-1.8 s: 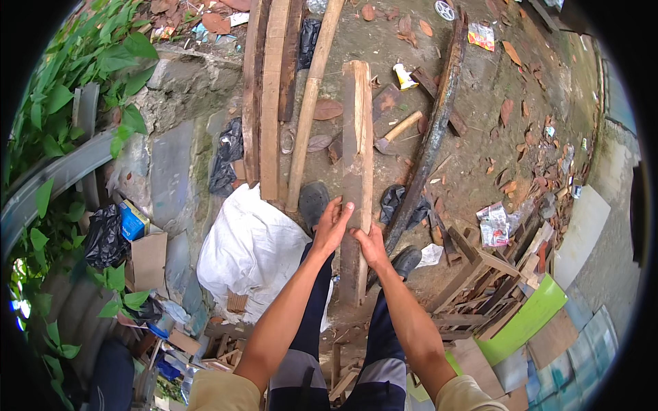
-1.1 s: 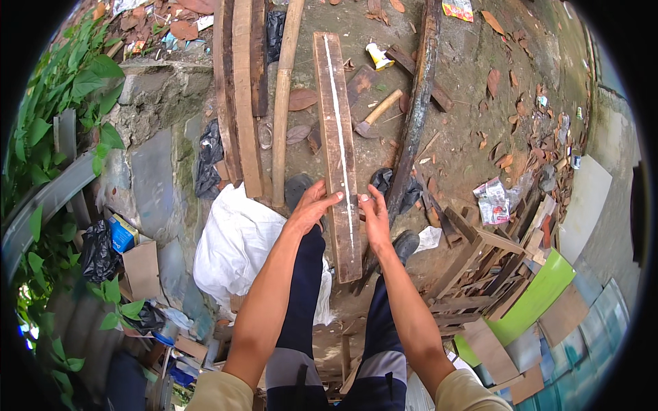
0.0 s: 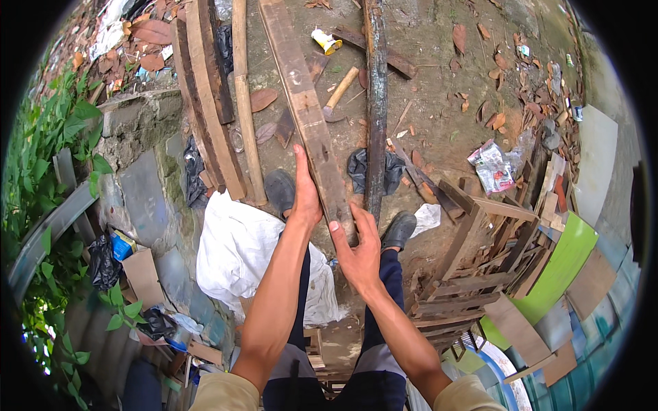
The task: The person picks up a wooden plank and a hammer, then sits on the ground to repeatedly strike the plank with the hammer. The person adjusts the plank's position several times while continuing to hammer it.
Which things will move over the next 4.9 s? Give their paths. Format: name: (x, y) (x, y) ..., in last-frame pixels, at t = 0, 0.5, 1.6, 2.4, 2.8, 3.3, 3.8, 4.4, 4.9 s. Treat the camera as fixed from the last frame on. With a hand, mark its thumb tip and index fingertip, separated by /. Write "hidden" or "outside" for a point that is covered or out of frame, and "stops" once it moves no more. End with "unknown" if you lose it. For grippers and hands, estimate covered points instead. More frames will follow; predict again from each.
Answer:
wooden plank with white stripe: (305, 113) (359, 152) (481, 266) (476, 270) (479, 268) (478, 267) (479, 266) (490, 277) (501, 299)
left hand: (289, 145)/(333, 158) (351, 193)/(388, 198) (439, 257)/(427, 247) (427, 264)/(414, 255) (430, 261)/(417, 260) (430, 261)/(414, 259) (432, 259)/(415, 259) (453, 278)/(443, 279) (470, 319)/(468, 311)
right hand: (334, 224)/(349, 203) (345, 281)/(375, 255) (460, 257)/(456, 271) (463, 264)/(473, 278) (468, 262)/(477, 275) (466, 262)/(475, 274) (473, 267)/(473, 272) (485, 267)/(483, 280) (497, 292)/(493, 281)

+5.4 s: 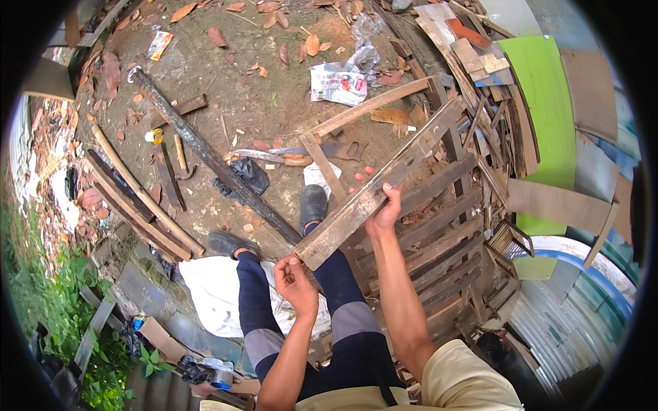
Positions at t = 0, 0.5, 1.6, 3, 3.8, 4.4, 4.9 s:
wooden plank with white stripe: (382, 185) (298, 175) (175, 219) (162, 180) stops
brown wooden plank with nails: (130, 220) (130, 220) (130, 220) (137, 229) (101, 273) (39, 276) hidden
left hand: (292, 259)/(294, 259) (240, 274)/(246, 271) (179, 262)/(176, 261) (175, 240)/(173, 248) (147, 286)/(162, 281) (136, 357)/(125, 351) (83, 348)/(69, 328)
right hand: (387, 184)/(390, 166) (269, 198)/(291, 169) (165, 255)/(173, 225) (188, 230)/(195, 212) (142, 258)/(154, 250) (29, 254)/(44, 240) unknown

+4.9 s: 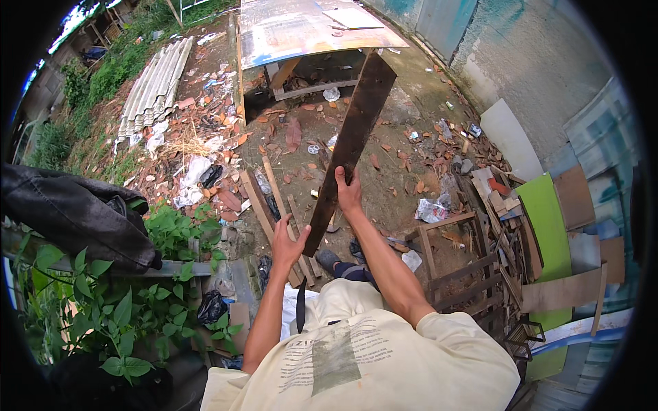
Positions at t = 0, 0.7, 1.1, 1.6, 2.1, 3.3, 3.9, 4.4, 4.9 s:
brown wooden plank with nails: (352, 149) (343, 237) (337, 289) (352, 290) (377, 315) (346, 334) (311, 290) (296, 248) (279, 235)
long black weathered beam: (366, 243) (366, 243) (366, 243) (366, 243) (366, 243) (366, 243) (366, 243) (351, 215) (363, 217)
left hand: (308, 228)/(289, 215) (360, 250)/(349, 244) (340, 282)/(329, 277) (369, 290)/(355, 283) (394, 317)/(374, 312) (369, 341)/(349, 335) (317, 294)/(309, 295) (296, 254)/(286, 257) (276, 222)/(277, 220)
right hand: (336, 168)/(340, 168) (352, 262)/(367, 249) (340, 299)/(351, 287) (361, 305)/(372, 295) (401, 334)/(404, 318) (384, 336)/(387, 326) (356, 261)/(358, 258) (348, 219)/(356, 210) (357, 218)/(365, 205)

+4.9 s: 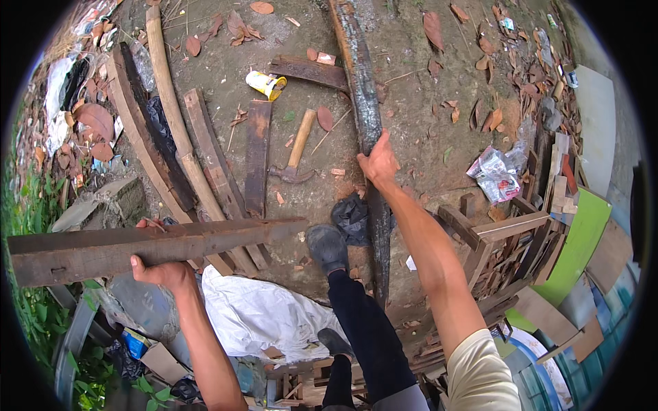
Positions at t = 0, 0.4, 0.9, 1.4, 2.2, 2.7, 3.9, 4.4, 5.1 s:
brown wooden plank with nails: (159, 247) (165, 247) (172, 282) (167, 284) (207, 326) (253, 348) (316, 358) (316, 364) (323, 373)
long black weathered beam: (370, 128) (388, 337) stops
short dark wooden block: (324, 75) (334, 78) (321, 115) (267, 168) (290, 203) (377, 337) (391, 349) (377, 363) (390, 369)
left hand: (131, 257)/(142, 220) (126, 262)/(135, 226) (143, 297)/(155, 268) (137, 298)/(150, 270) (193, 326)/(189, 319) (229, 366)/(230, 356) (303, 370)/(299, 361) (306, 372)/(305, 364) (324, 376)/(319, 371)
right hand: (363, 154)/(388, 127) (375, 116)/(390, 83) (322, 164)/(343, 146) (317, 173)/(304, 142) (293, 235)/(314, 203) (362, 338)/(374, 318) (382, 354)/(394, 333) (370, 361)/(376, 348) (382, 366)/(386, 353)

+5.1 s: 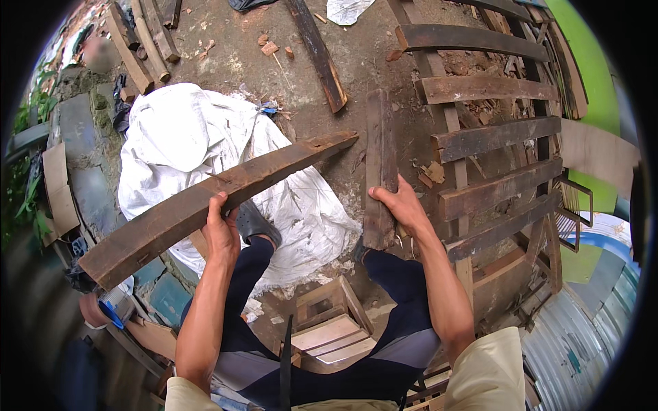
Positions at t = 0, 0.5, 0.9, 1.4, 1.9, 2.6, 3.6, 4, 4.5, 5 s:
brown wooden plank with nails: (221, 192) (228, 206) (224, 210) (217, 224) (212, 227) (209, 230) (224, 301) (226, 322) (228, 331) (225, 342)
short dark wooden block: (380, 167) (383, 181) (369, 188) (361, 191) (351, 199) (309, 226) stops
claw hammer with wooden handle: hidden hidden hidden hidden (369, 194) (360, 204) (354, 244) (361, 263) (382, 274) (403, 283)
left hand: (219, 194)/(216, 190) (236, 212)/(227, 205) (216, 212)/(219, 199) (228, 227)/(226, 210) (203, 237)/(205, 210) (192, 244)/(199, 212) (166, 348)/(142, 288) (154, 361)/(152, 322) (152, 357)/(168, 339) (156, 354)/(179, 340)
right hand: (371, 190)/(380, 177) (368, 200)/(376, 184) (353, 194)/(364, 188) (364, 182)/(385, 182) (353, 196)/(370, 196) (342, 208)/(352, 208) (338, 282)/(342, 261) (342, 298)/(349, 280) (356, 307)/(364, 292) (368, 314)/(377, 303)

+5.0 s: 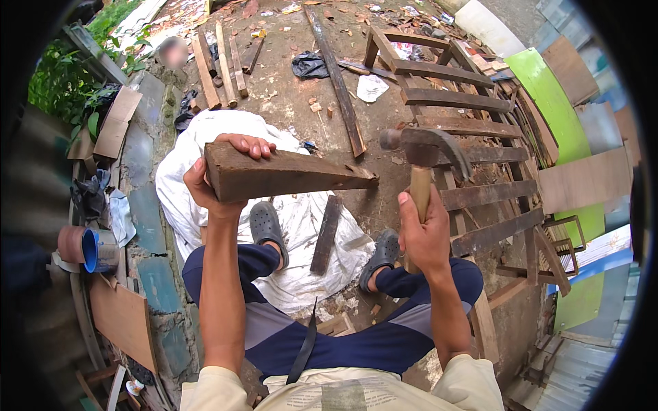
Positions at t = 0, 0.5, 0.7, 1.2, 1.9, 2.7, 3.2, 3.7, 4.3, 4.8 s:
brown wooden plank with nails: (280, 174) (284, 173) (292, 167) (287, 167) (289, 155) (292, 145) (293, 146) (286, 146) (286, 146) (291, 141)
claw hammer with wooden handle: (421, 182) (403, 185) (381, 207) (411, 182) (398, 213) (389, 161) (365, 170) (376, 176) (383, 185) (377, 188)
left hand: (195, 163)/(241, 151) (210, 158)/(254, 142) (222, 146)/(261, 129) (218, 147)/(258, 128) (210, 132)/(243, 113) (269, 108)/(236, 99) (271, 113)/(241, 103) (250, 103)/(224, 100) (241, 101)/(220, 101) (255, 98)/(229, 95)
right hand: (400, 198)/(404, 204) (388, 205)/(398, 207) (364, 221)/(375, 220) (384, 200)/(395, 195) (377, 214)/(386, 212) (379, 176)/(391, 172) (360, 187)/(373, 179) (368, 189)/(380, 186) (373, 182)/(368, 194) (367, 179)/(359, 189)

